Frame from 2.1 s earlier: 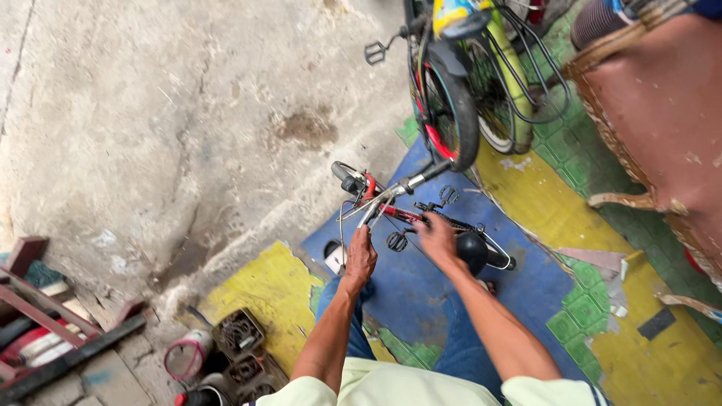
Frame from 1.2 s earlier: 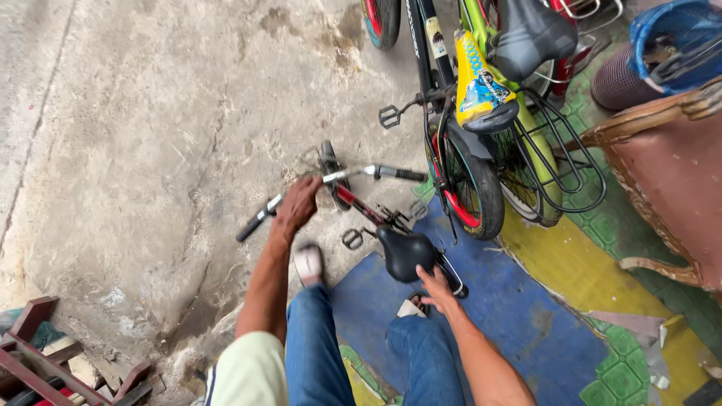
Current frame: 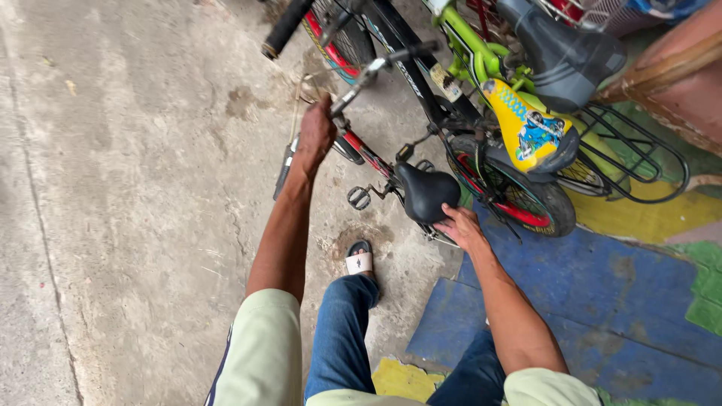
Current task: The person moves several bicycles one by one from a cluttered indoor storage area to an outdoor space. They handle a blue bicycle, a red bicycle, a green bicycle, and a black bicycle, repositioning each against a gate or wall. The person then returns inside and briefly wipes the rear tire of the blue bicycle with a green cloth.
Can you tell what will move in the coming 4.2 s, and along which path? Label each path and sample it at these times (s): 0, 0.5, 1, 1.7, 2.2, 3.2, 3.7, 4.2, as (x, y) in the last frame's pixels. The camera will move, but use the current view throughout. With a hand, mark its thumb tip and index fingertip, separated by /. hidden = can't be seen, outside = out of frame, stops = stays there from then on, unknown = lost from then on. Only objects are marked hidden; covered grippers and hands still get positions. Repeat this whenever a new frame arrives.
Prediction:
small red bicycle with black saddle: (376, 161) (381, 165) (390, 162) (351, 145) (351, 145) hidden hidden hidden
left hand: (328, 109)/(333, 97) (337, 105)/(338, 83) (333, 121)/(315, 74) (514, 228)/(521, 191) outside outside outside outside
right hand: (438, 196)/(435, 196) (447, 190)/(451, 193) (494, 222)/(507, 221) (617, 332)/(620, 329) outside outside outside outside

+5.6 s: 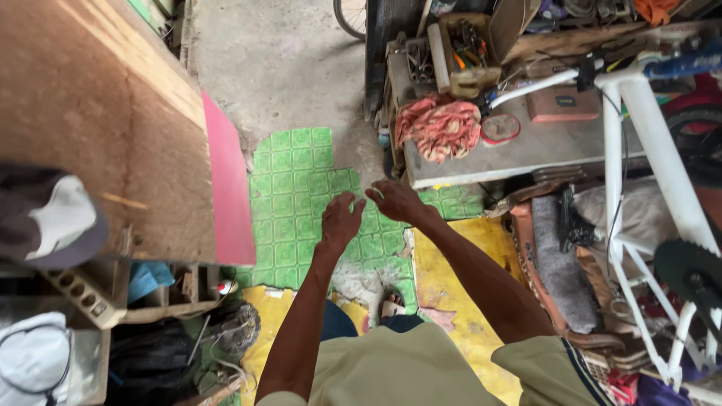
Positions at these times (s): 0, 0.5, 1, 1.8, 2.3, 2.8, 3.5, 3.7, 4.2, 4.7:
left hand: (364, 199)/(353, 197) (339, 128)/(331, 127) (308, 75)/(303, 76) outside outside outside outside outside outside outside
right hand: (366, 191)/(372, 187) (338, 125)/(346, 131) (313, 75)/(322, 80) outside outside outside outside outside outside outside

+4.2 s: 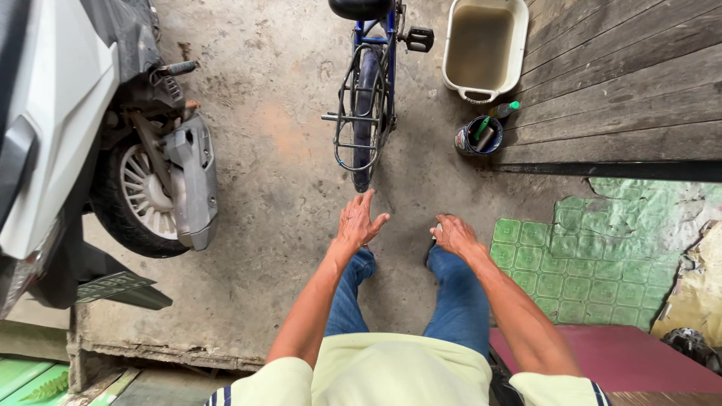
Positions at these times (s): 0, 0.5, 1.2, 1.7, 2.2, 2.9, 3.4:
green-handled brush: (483, 126) (483, 126) (483, 126) (483, 126) (478, 136) (494, 113) (388, 169)
left hand: (391, 214)/(372, 183) (412, 194)/(398, 166) (386, 127)/(377, 103) (384, 128)/(375, 99) (387, 127)/(380, 100) (373, 113)/(369, 102) (368, 101)/(365, 95)
right hand: (427, 228)/(433, 212) (443, 194)/(449, 179) (451, 154)/(458, 143) (470, 131)/(477, 128) (469, 135)/(473, 132) (489, 111)/(489, 107) (378, 164)/(376, 159)

